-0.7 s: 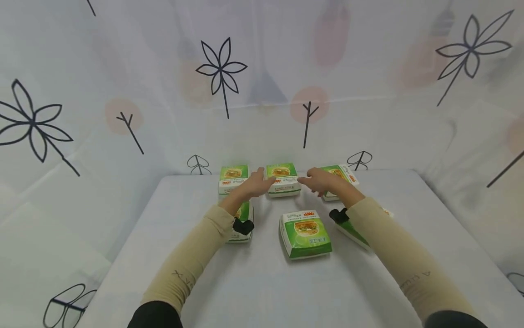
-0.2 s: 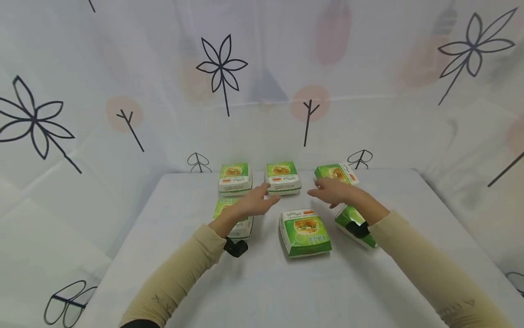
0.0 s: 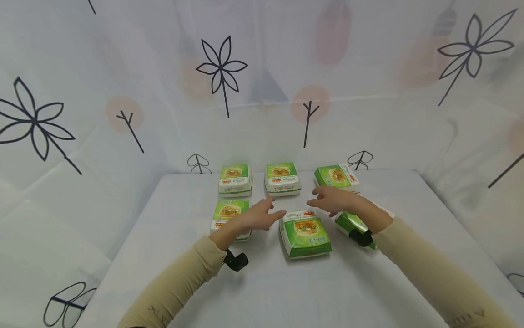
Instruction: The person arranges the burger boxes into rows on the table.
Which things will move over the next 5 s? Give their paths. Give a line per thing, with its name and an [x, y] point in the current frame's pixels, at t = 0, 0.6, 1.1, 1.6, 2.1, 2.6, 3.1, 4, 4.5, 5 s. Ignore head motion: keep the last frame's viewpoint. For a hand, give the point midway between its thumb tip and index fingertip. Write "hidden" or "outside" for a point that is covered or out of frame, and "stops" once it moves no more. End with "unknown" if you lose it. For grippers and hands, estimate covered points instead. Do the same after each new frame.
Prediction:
left hand: [288, 204] [292, 218] [297, 217] [294, 221] [296, 225] [293, 221] [292, 224] [290, 221] [290, 216] [289, 223]
right hand: [317, 198] [311, 214] [313, 215] [313, 213] [315, 215] [319, 225] [316, 218] stops

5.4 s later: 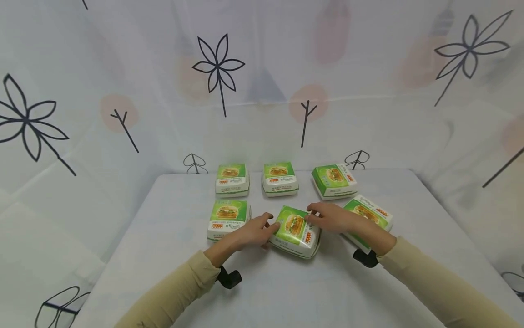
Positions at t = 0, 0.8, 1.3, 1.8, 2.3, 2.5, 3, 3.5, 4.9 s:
green and white burger box: [296, 231] [296, 231] [296, 231] [296, 231] [293, 224] [288, 219] [284, 217] stops
left hand: [285, 221] [281, 223] [281, 219] [283, 225] [283, 215] [278, 210] [276, 210] [274, 209] [329, 179]
right hand: [313, 216] [313, 218] [316, 223] [317, 227] [314, 223] [308, 219] [304, 217] [303, 218] [347, 164]

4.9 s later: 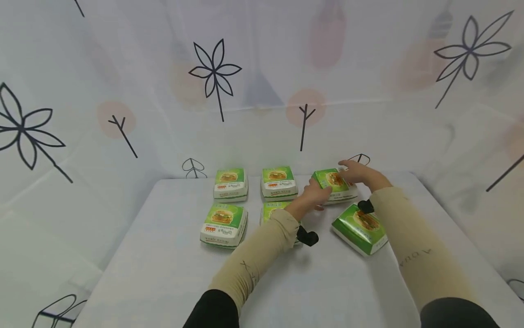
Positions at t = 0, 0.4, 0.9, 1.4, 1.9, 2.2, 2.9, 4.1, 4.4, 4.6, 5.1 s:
left hand: [328, 183] [328, 188] [322, 184] [327, 187] [329, 192] [327, 189] [324, 185] [333, 193] [343, 210] [347, 216] [352, 213]
right hand: [347, 168] [347, 172] [350, 179] [351, 181] [351, 183] [351, 190] [350, 184] [367, 192] [375, 204] [376, 208] [379, 216]

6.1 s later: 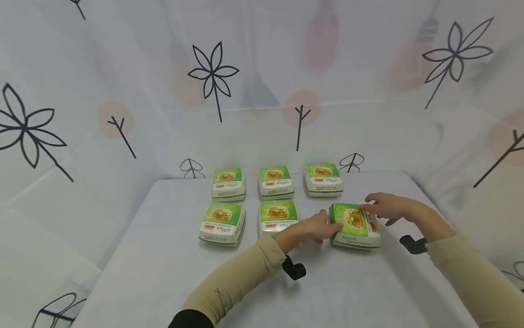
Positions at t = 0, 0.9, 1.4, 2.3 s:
right hand: [372, 207] [373, 211] [371, 216] [370, 219]

